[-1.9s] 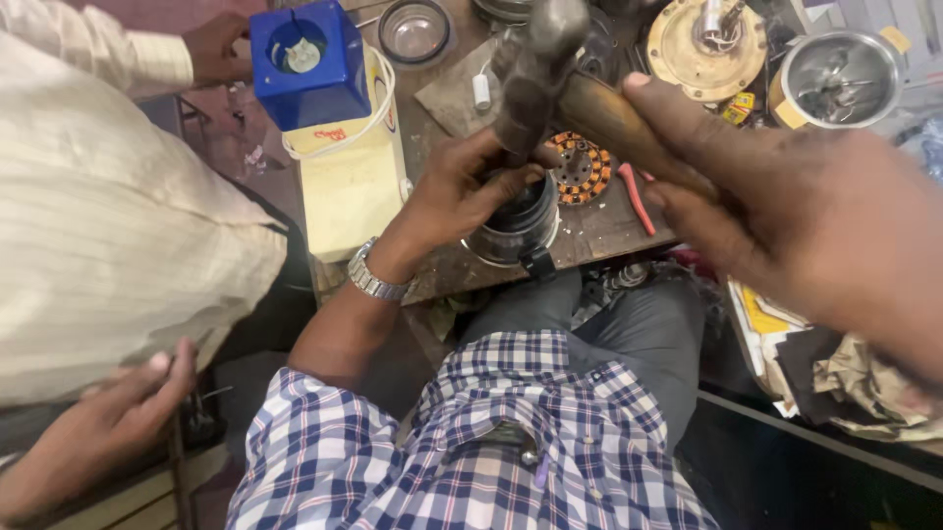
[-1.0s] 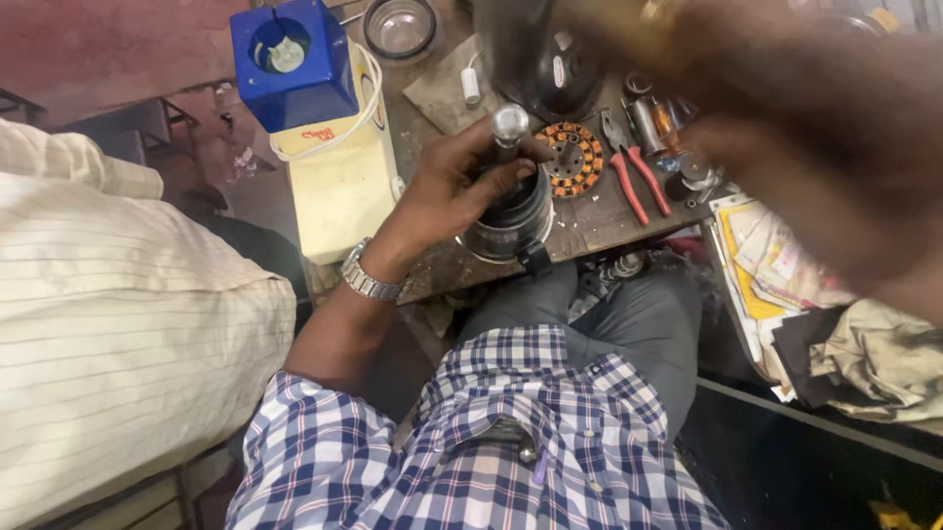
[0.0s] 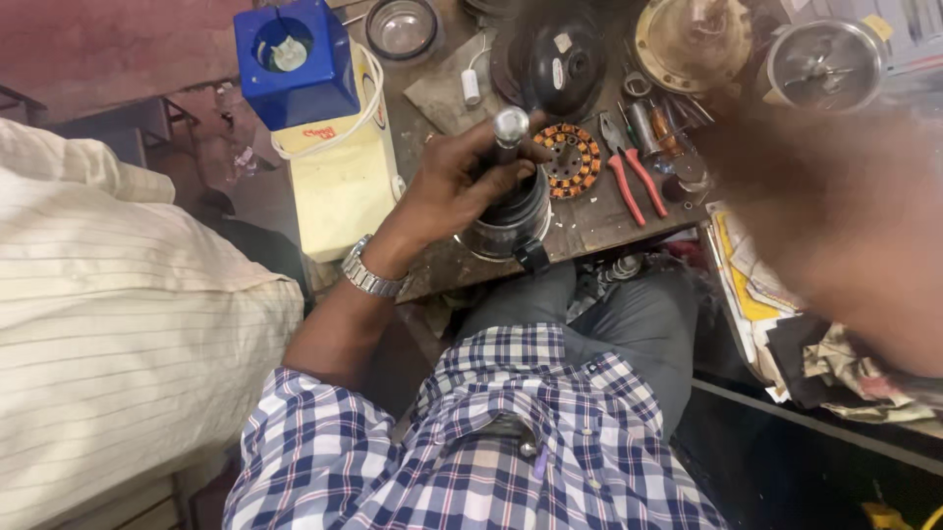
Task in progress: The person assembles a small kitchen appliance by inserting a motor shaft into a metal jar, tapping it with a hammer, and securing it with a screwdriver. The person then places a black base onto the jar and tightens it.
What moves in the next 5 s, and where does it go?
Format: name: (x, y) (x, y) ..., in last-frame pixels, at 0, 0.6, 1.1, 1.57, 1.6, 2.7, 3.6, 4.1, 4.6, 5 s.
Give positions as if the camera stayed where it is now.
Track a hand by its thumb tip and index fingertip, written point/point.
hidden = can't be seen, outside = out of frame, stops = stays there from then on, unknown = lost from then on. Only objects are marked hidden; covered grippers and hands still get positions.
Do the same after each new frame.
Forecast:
wooden-handled ball-peen hammer: hidden (588, 34) hidden hidden hidden hidden (770, 309) (841, 392) (807, 370) (670, 340)
steel punch rod: (510, 134) (511, 147) (502, 139) (506, 147) (509, 146) (505, 151) (677, 278) (733, 263) (773, 252) (798, 245)
left hand: (522, 171)/(537, 131) (521, 178)/(536, 142) (517, 175)/(530, 147) (520, 182)/(535, 147) (520, 184)/(536, 150) (520, 189)/(534, 156) (641, 302)/(654, 281) (776, 303)/(785, 302) (767, 276)/(797, 244) (598, 348)/(612, 337)
right hand: (727, 175)/(715, 137) (659, 203)/(629, 95) (653, 187)/(631, 68) (654, 196)/(629, 80) (654, 196)/(628, 82) (641, 206)/(616, 94) (766, 349)/(792, 324) (819, 427)/(852, 414) (790, 401)/(819, 388) (682, 365)/(652, 356)

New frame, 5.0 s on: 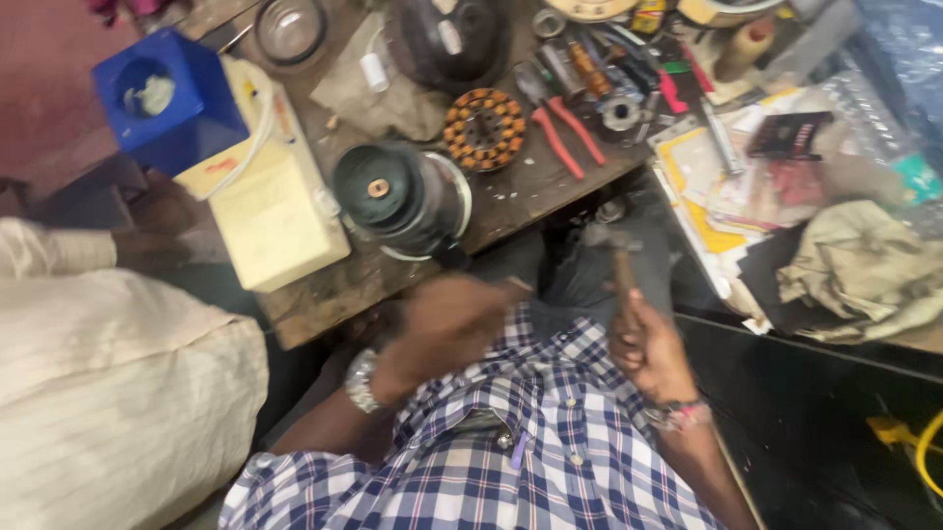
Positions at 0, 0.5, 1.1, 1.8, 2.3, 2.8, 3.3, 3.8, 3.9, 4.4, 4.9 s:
wooden-handled ball-peen hammer: (622, 272) (494, 284) (678, 249) (762, 264) (760, 264) (749, 253) (734, 240) (717, 225) (751, 227) (767, 231) (700, 93)
steel punch rod: (719, 137) (719, 137) (719, 137) (719, 137) (719, 137) (714, 134) (708, 130) (482, 263) (381, 244) (285, 151) (305, 158)
steel mixer jar with black base and handle: (402, 199) (402, 200) (473, 207) (570, 221) (598, 235) (398, 176) (427, 181) (410, 194) stops
left hand: (503, 311)/(512, 297) (400, 209)/(252, 148) (322, 208)/(317, 128) (525, 167)/(556, 166) (495, 156)/(519, 149) (423, 200)/(312, 137) (440, 220)/(358, 154) (543, 270)/(547, 238) (466, 248)/(471, 212) (360, 156)/(353, 110) (371, 162)/(368, 128)
right hand: (637, 296)/(609, 293) (516, 282)/(478, 293) (662, 286)/(660, 291) (752, 315)/(785, 297) (736, 306)/(758, 293) (736, 189)/(746, 172) (742, 156)/(751, 153) (668, 232)/(686, 204) (725, 223)/(759, 213) (759, 245)/(790, 238) (715, 173)/(755, 105)

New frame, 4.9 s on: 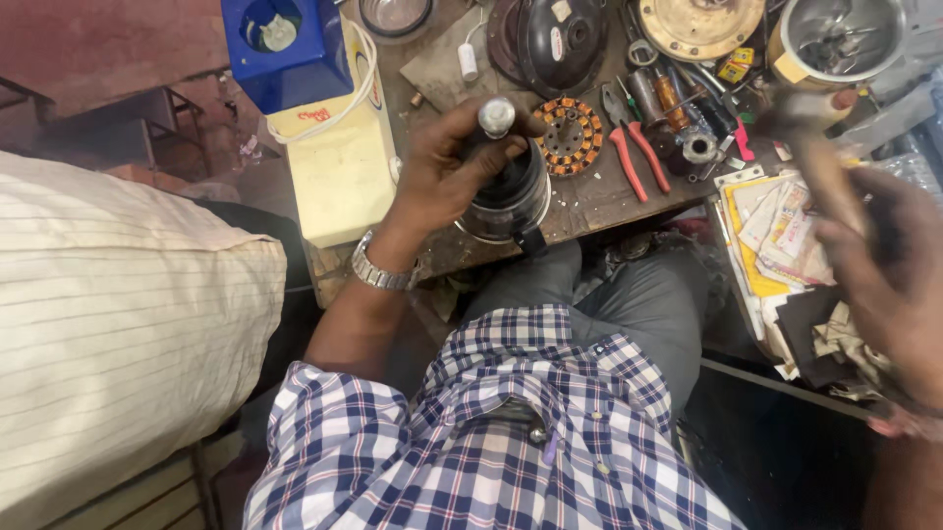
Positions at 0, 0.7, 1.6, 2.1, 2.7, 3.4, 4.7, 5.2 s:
wooden-handled ball-peen hammer: (819, 159) (542, 50) (587, 95) (862, 246) (847, 302) (769, 244) (785, 262) (785, 262)
steel punch rod: (495, 122) (485, 119) (481, 122) (740, 297) (795, 184) (778, 191) stops
steel mixer jar with black base and handle: (502, 194) (502, 194) (502, 194) (502, 194) (502, 194) (491, 197) (576, 250) (572, 265)
left hand: (517, 146)/(527, 113) (506, 146)/(508, 129) (509, 149)/(515, 114) (702, 299)/(738, 283) (760, 236)/(789, 218) (539, 212)/(451, 118) (587, 193)/(625, 200) (574, 195)/(615, 204)
right hand: (817, 233)/(868, 181) (670, 161)/(648, 84) (689, 187)/(684, 87) (858, 304)/(897, 280) (825, 329)/(857, 317) (758, 283)/(775, 256) (719, 154)/(721, 139) (674, 114)/(686, 114)

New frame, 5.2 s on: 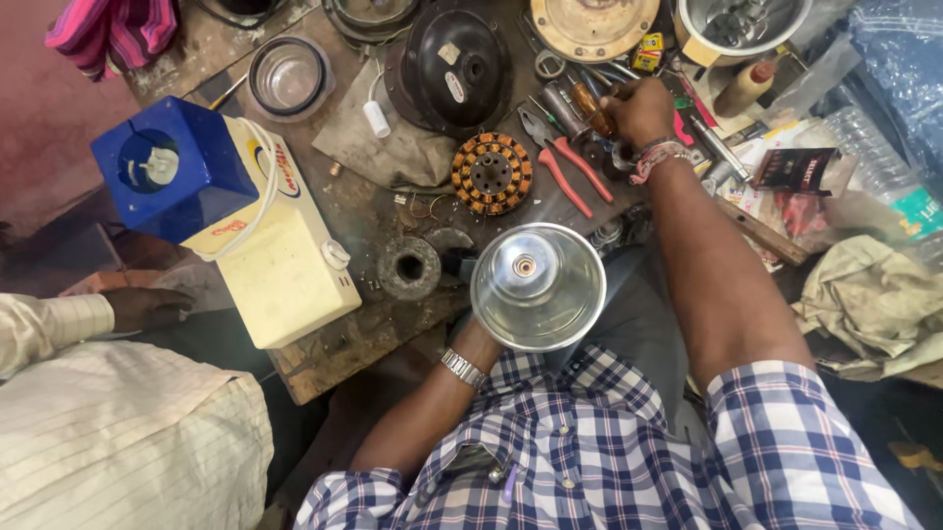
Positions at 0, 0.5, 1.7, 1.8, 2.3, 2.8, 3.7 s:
steel mixer jar with black base and handle: (536, 286) (547, 258) (582, 243) (587, 244) (591, 258) (587, 276) (618, 258)
left hand: (506, 234)/(551, 228) (504, 228)/(541, 221) (514, 198)/(567, 197) (514, 200)/(565, 198) (517, 215)/(547, 215) (542, 216)/(565, 223) (540, 195)/(560, 163)
right hand: (601, 101)/(614, 96) (650, 54)/(653, 47) (693, 364)/(693, 351) (691, 361)/(689, 347) (668, 387)/(644, 343) (661, 365)/(656, 339) (642, 351)/(648, 340)

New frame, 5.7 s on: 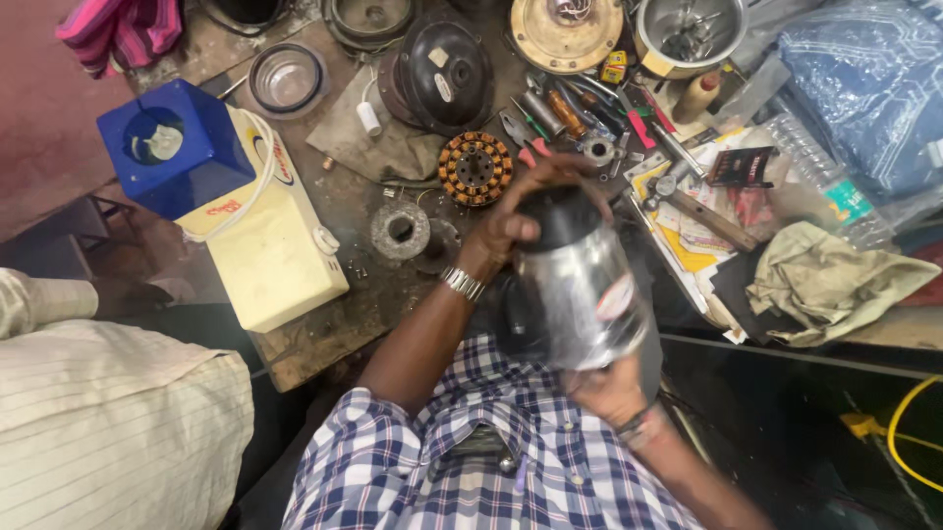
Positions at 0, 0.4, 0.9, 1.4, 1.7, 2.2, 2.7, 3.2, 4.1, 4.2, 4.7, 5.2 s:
steel mixer jar with black base and handle: (578, 283) (592, 271) (577, 282) (582, 272) (606, 255) (602, 262) (562, 299) (571, 301) (564, 314) (578, 303) (602, 267) (600, 240)
left hand: (542, 215)/(590, 154) (551, 203)/(576, 149) (529, 208)/(571, 148) (527, 203)/(588, 130) (564, 185)/(585, 145) (547, 210)/(576, 153) (504, 225)/(579, 148) (535, 235)/(575, 155) (526, 257)/(599, 182) (519, 240)/(586, 160) (562, 210)/(585, 130) (564, 169)/(570, 123)
right hand: (629, 303)/(602, 313) (625, 313)/(618, 299) (621, 314)/(618, 311) (614, 313)/(607, 306) (624, 321)/(616, 310) (610, 316)/(599, 307) (587, 318)/(580, 305) (592, 319)/(586, 302) (624, 304)/(585, 299) (606, 307)/(600, 289) (596, 307)/(614, 275) (587, 301)/(609, 265)

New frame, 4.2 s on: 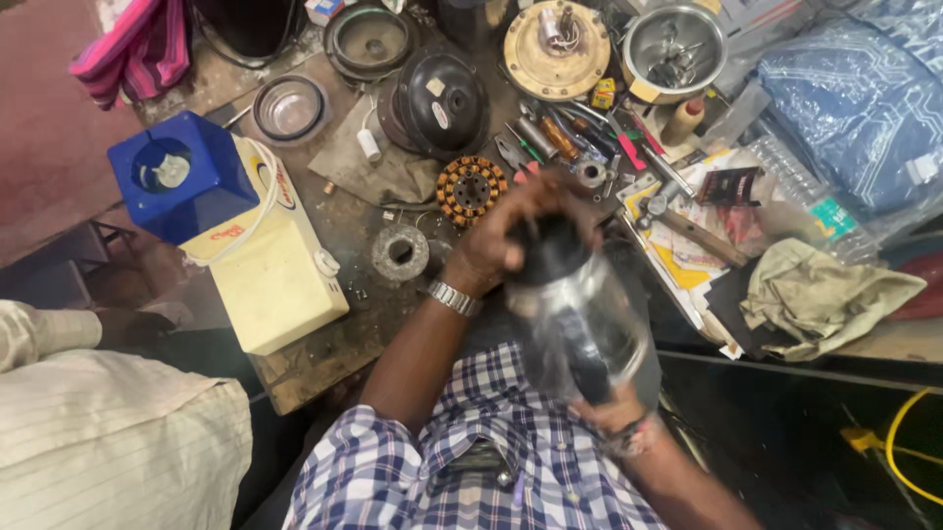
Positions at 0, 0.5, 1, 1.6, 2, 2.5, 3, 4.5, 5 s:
steel mixer jar with black base and handle: (573, 314) (596, 278) (594, 253) (576, 278) (580, 244) (550, 227) (548, 229) (536, 237) (525, 236)
thin T-handle metal tool: hidden hidden hidden hidden hidden (558, 237) (581, 254) (565, 253) hidden
left hand: (514, 254)/(576, 176) (555, 224)/(575, 148) (556, 185)/(561, 142) (533, 227)/(558, 162) (541, 181)/(544, 147) (491, 265)/(481, 182) (486, 172)/(524, 172) (475, 181)/(499, 188) (471, 185)/(491, 186)
right hand: (603, 318)/(596, 301) (593, 319)/(609, 287) (585, 314)/(604, 278) (577, 316)/(581, 281) (587, 299)/(583, 269) (600, 264)/(586, 237) (573, 280)/(577, 241) (601, 250)/(606, 223) (740, 309)/(724, 267)

